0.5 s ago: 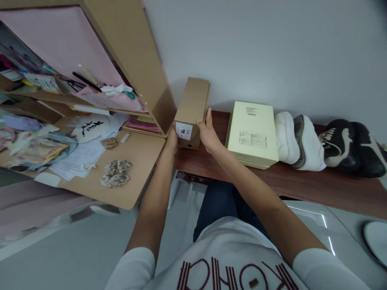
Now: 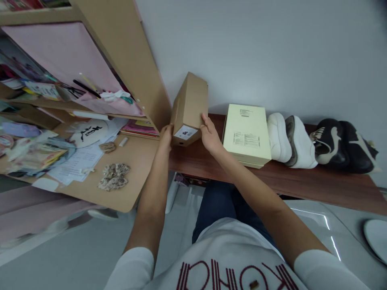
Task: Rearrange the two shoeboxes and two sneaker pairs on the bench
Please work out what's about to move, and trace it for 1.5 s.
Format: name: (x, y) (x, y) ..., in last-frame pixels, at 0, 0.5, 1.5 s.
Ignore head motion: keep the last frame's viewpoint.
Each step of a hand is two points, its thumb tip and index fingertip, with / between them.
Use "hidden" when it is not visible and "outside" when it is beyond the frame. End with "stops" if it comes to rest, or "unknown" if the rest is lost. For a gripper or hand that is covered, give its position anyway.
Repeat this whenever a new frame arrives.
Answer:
brown cardboard shoebox: (189, 109) (188, 120) (193, 117)
right hand: (199, 121)/(201, 112) (197, 131)/(205, 130) (202, 120)/(209, 109)

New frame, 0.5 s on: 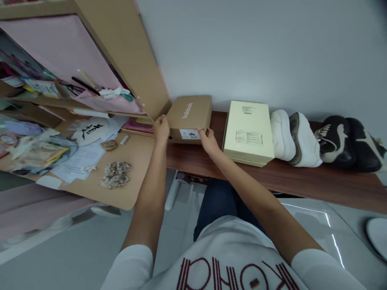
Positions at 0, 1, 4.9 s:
pale yellow shoebox: (249, 132) (249, 132) (237, 123)
left hand: (163, 116)/(169, 122) (185, 113)/(178, 105) (219, 131)/(216, 129)
right hand: (197, 129)/(206, 129) (203, 118)/(210, 107) unknown

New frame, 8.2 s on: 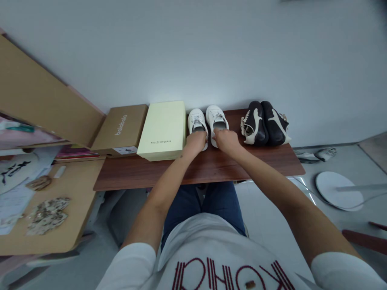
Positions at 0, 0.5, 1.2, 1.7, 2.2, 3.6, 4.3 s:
black sneaker with cream stripe: (254, 123) (254, 123) (252, 120) (252, 123) (247, 119) (239, 119) (240, 124)
black sneaker with cream stripe: (275, 123) (275, 123) (275, 118) (273, 123) (270, 120) (258, 118) (260, 123)
left hand: (206, 141)/(205, 140) (205, 140)/(205, 140) (242, 138)/(242, 126) (255, 144)/(250, 139) (256, 139)/(253, 137) (252, 135)/(249, 129) (212, 170)/(214, 162)
right hand: (214, 138)/(217, 135) (212, 139)/(214, 138) (254, 124)/(254, 120) (274, 140)/(280, 139) (268, 140)/(273, 136) (255, 135)/(259, 127) (249, 157)/(249, 152)

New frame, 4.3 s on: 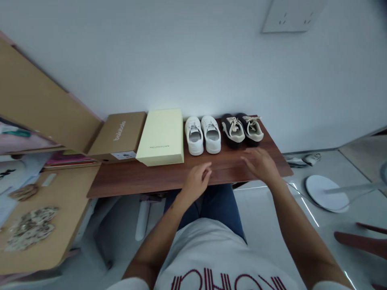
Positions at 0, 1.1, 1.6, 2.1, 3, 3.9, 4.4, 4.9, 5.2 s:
brown cardboard shoebox: (119, 135) (119, 135) (119, 135) (119, 135) (119, 135) (119, 135) (119, 135) (114, 131) (131, 145)
pale yellow shoebox: (161, 137) (161, 137) (161, 137) (161, 137) (161, 137) (171, 138) stops
white sneaker: (194, 135) (199, 135) stops
white sneaker: (211, 134) (219, 139) stops
black sneaker with cream stripe: (233, 130) (233, 130) (238, 126) (248, 125) (240, 132) stops
black sneaker with cream stripe: (252, 129) (252, 129) (252, 126) (266, 135) (261, 137) stops
left hand: (209, 172)/(211, 165) (190, 142)/(193, 142) (244, 157)/(245, 144) (251, 142)/(245, 132) (147, 162)/(148, 161) (157, 156)/(151, 150) (91, 163)/(90, 160) (99, 145)/(91, 132) (100, 162)/(94, 155)
right hand: (242, 160)/(242, 155) (232, 152)/(232, 157) (250, 141)/(258, 136) (282, 146)/(279, 144) (175, 150)/(183, 141) (178, 165)/(185, 151) (149, 171)/(150, 157) (137, 162)/(139, 160) (151, 176)/(159, 167)

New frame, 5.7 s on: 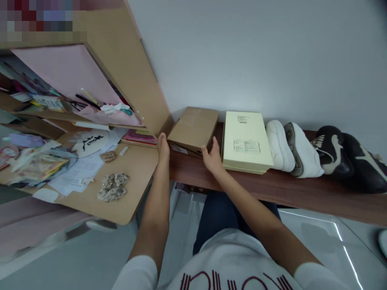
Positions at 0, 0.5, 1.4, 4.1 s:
brown cardboard shoebox: (193, 131) (196, 133) (193, 133) (187, 126)
right hand: (203, 149)/(212, 140) (207, 150)/(216, 143) (211, 157)/(213, 147) (192, 135)/(198, 129)

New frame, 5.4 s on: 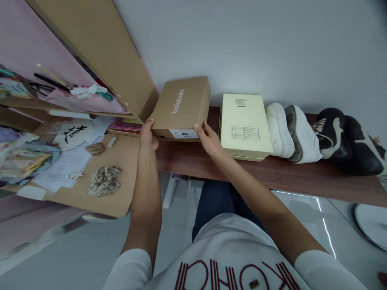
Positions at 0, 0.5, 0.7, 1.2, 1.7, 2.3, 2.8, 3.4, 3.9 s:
brown cardboard shoebox: (181, 107) (182, 116) (182, 116) (182, 115) (188, 114) stops
pale yellow shoebox: (245, 126) (245, 126) (245, 126) (245, 126) (245, 126) (242, 125) (241, 122) (229, 113) (235, 115)
left hand: (154, 119)/(156, 117) (160, 125)/(159, 120) (159, 124)/(159, 120) (161, 123)/(160, 119) (179, 108)/(174, 101) (213, 132)/(216, 132) (215, 130)/(209, 123) (222, 123)/(211, 110) (229, 125)/(218, 112)

